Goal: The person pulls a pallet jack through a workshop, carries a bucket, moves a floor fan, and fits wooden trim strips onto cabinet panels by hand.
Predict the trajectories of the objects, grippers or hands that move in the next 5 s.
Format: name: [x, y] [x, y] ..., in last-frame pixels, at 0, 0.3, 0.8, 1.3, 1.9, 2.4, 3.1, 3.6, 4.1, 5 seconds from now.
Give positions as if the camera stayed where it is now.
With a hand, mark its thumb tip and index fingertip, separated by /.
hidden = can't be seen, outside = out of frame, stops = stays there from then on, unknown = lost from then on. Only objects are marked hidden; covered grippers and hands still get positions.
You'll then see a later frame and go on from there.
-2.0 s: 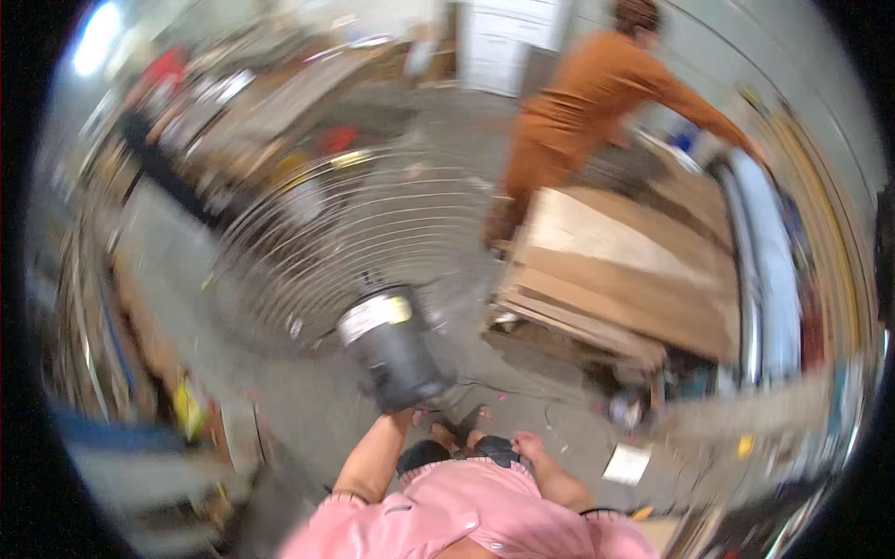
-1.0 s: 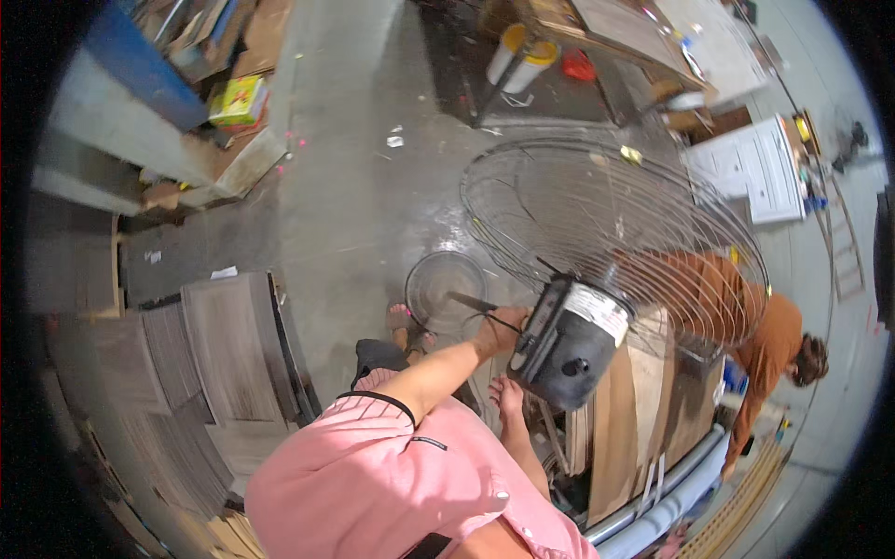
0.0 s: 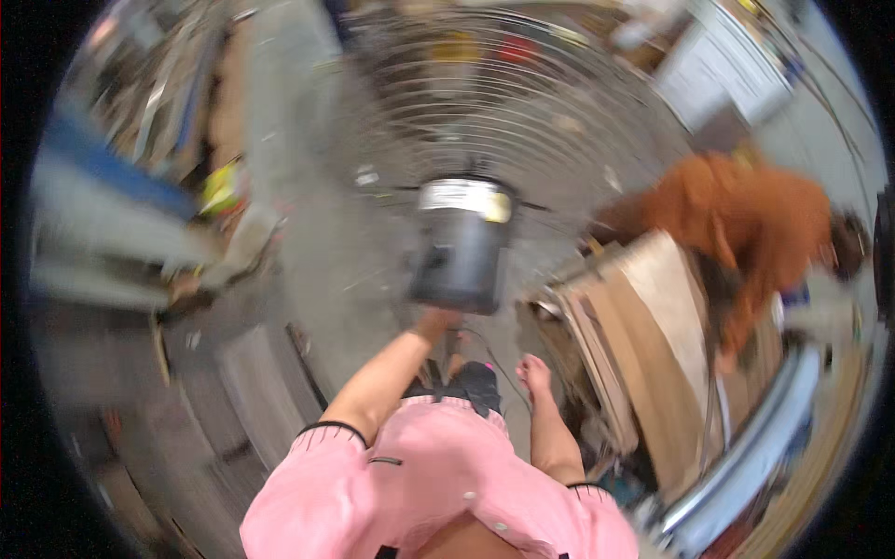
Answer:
black pedestal fan with wire cage: [464, 224] [493, 218] stops
small stack of grey wood-grain cabinet panels: [262, 395] [262, 395] [262, 395] [262, 395] [274, 409] [270, 406] [304, 403] [297, 400] [277, 396] [339, 494]
left hand: [469, 302]/[466, 291] [408, 381]/[406, 377] [376, 459]/[380, 459] [367, 449]/[372, 449] [340, 473]/[350, 476] [321, 463]/[337, 464] [331, 487]/[336, 474] [338, 482]/[347, 472] [343, 488]/[355, 477] [441, 534]/[448, 520]
right hand: [527, 359]/[523, 358] [514, 370]/[510, 372] [436, 355]/[438, 353] [394, 331]/[402, 327] [270, 329]/[273, 320] [256, 323]/[268, 317] unknown

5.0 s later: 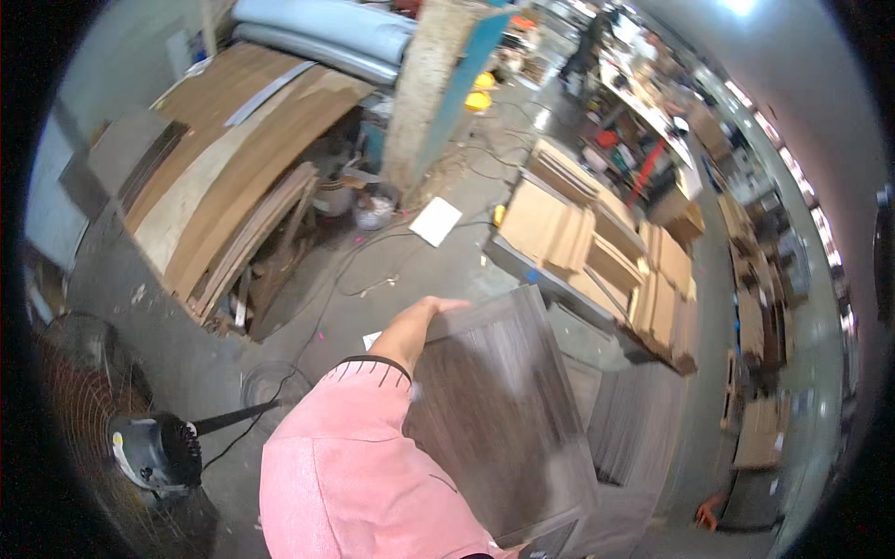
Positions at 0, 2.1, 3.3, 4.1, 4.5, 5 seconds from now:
small stack of grey wood-grain cabinet panels: [496, 416] [191, 140] [195, 188] [211, 202] [210, 198] [204, 191]
left hand: [473, 302]/[458, 303] [166, 161]/[158, 161] [205, 274]/[201, 290] [208, 293]/[226, 290] [206, 294]/[232, 294] [204, 289]/[215, 297]

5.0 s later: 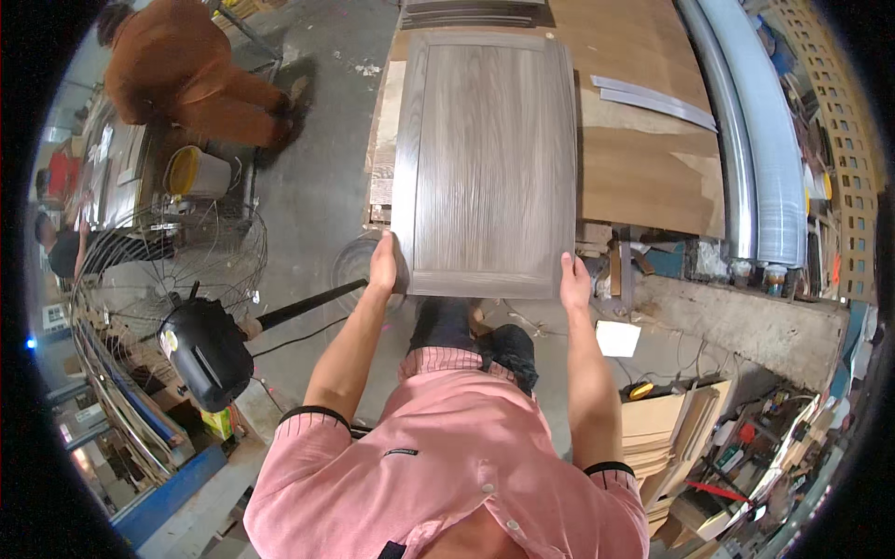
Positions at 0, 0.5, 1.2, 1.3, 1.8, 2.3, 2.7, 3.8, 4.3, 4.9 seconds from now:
thin grey wooden trim strip: [660, 108] [660, 108] [660, 108] [660, 108] [660, 108] [660, 108] [660, 108] [660, 108] [660, 108] [661, 140]
left hand: [389, 233]/[396, 234] [414, 276]/[394, 254] [408, 290]/[400, 248] [407, 290]/[398, 247] [409, 294]/[400, 248] [412, 287]/[394, 236] [427, 183]/[398, 166] [485, 171]/[482, 136] [521, 166]/[515, 138] [514, 167]/[507, 140]
right hand: [564, 256]/[568, 252] [560, 280]/[572, 268] [560, 300]/[576, 272] [559, 302]/[576, 273] [560, 301]/[577, 277] [565, 312]/[577, 303] [550, 228]/[579, 227] [560, 226]/[574, 236] [630, 106]/[645, 120] [635, 138]/[661, 157]

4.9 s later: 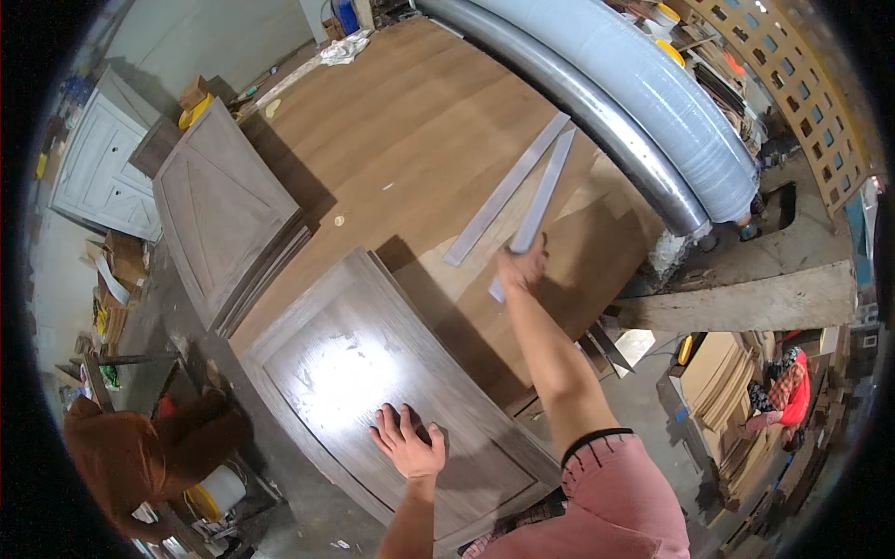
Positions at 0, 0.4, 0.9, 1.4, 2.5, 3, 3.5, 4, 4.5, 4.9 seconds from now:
small stack of grey wood-grain cabinet panels: [392, 398] [392, 398] [392, 398] [392, 398] [392, 398] [400, 407] [412, 403] [417, 398] stops
thin grey wooden trim strip: [506, 189] [506, 189] [516, 188] [569, 385] [490, 555] [516, 455] [415, 488] [427, 480] [472, 447] [465, 445]
thin grey wooden trim strip: [536, 212] [570, 266] stops
left hand: [432, 426]/[404, 408] [429, 428]/[402, 409] [427, 425]/[399, 407] [432, 423]/[404, 404] [361, 489]/[369, 480] [370, 471]/[338, 461] [360, 467]/[330, 453] [392, 473]/[345, 457] [389, 404]/[386, 366] [388, 413]/[382, 376]
right hand: [511, 247]/[550, 236] [513, 281]/[544, 251] [471, 226]/[515, 216] [559, 451]/[579, 397] [565, 546]/[582, 532] [562, 520]/[586, 504] [465, 501]/[479, 486] [473, 487]/[487, 471] [490, 453]/[504, 433] [489, 455]/[502, 435]

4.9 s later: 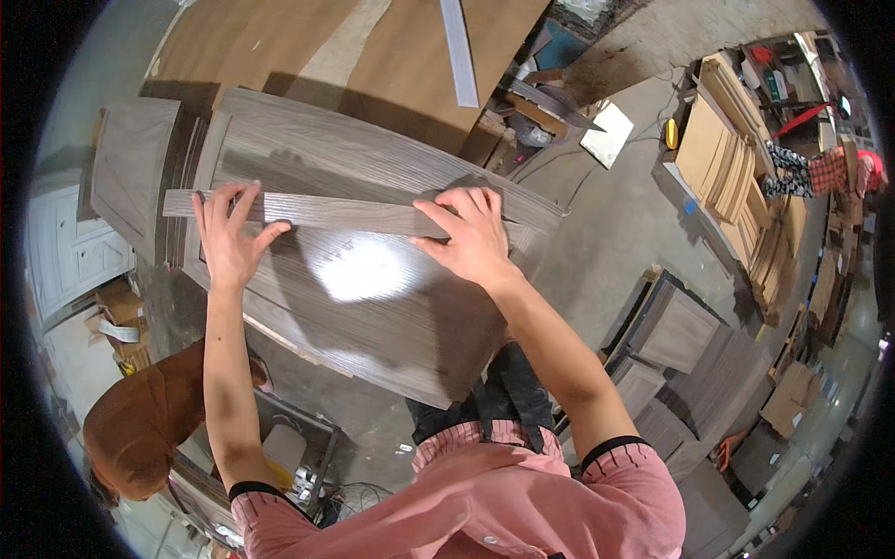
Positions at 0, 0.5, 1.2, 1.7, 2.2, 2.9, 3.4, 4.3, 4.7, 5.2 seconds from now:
thin grey wooden trim strip: [347, 214] [337, 209] [340, 196] [335, 196] [327, 189] [329, 184] [328, 186] [344, 200] stops
left hand: [281, 228]/[253, 184] [252, 219]/[221, 177] [280, 213]/[248, 173] [271, 189]/[245, 164] [276, 213]/[248, 175] [271, 207]/[247, 177] [271, 208]/[249, 177] [238, 133]/[207, 125] stops
right hand: [420, 243]/[422, 208] [420, 240]/[423, 204] [432, 234]/[434, 200] [382, 203]/[383, 160] [359, 219]/[361, 176] [373, 216]/[369, 189] [374, 216]/[370, 190] [396, 180]/[405, 136] [318, 169]/[322, 121] [475, 178]/[499, 142]

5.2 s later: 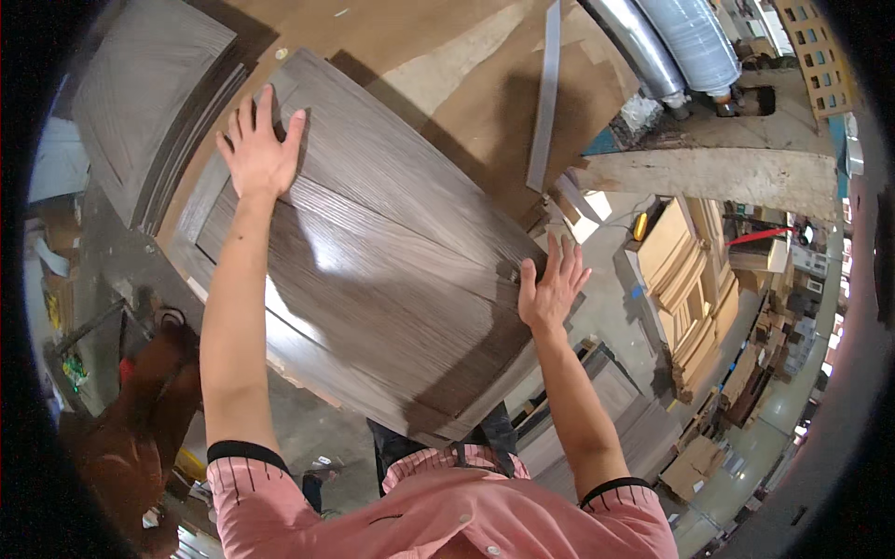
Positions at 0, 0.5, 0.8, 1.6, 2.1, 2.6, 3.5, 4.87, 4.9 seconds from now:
left hand: [299, 114]/[264, 88] [370, 158]/[330, 122] [495, 228]/[457, 189] [501, 434]/[483, 422] [473, 478]/[464, 468] [454, 522]/[448, 518] outside [467, 478]/[472, 473] [463, 479]/[468, 474]
right hand: [528, 260]/[555, 235] [519, 257]/[537, 237] [524, 261]/[533, 234] [502, 243]/[509, 212] [521, 360]/[519, 344] [462, 446]/[463, 437] [481, 399]/[485, 385] [509, 388]/[506, 382] [504, 394]/[502, 389]

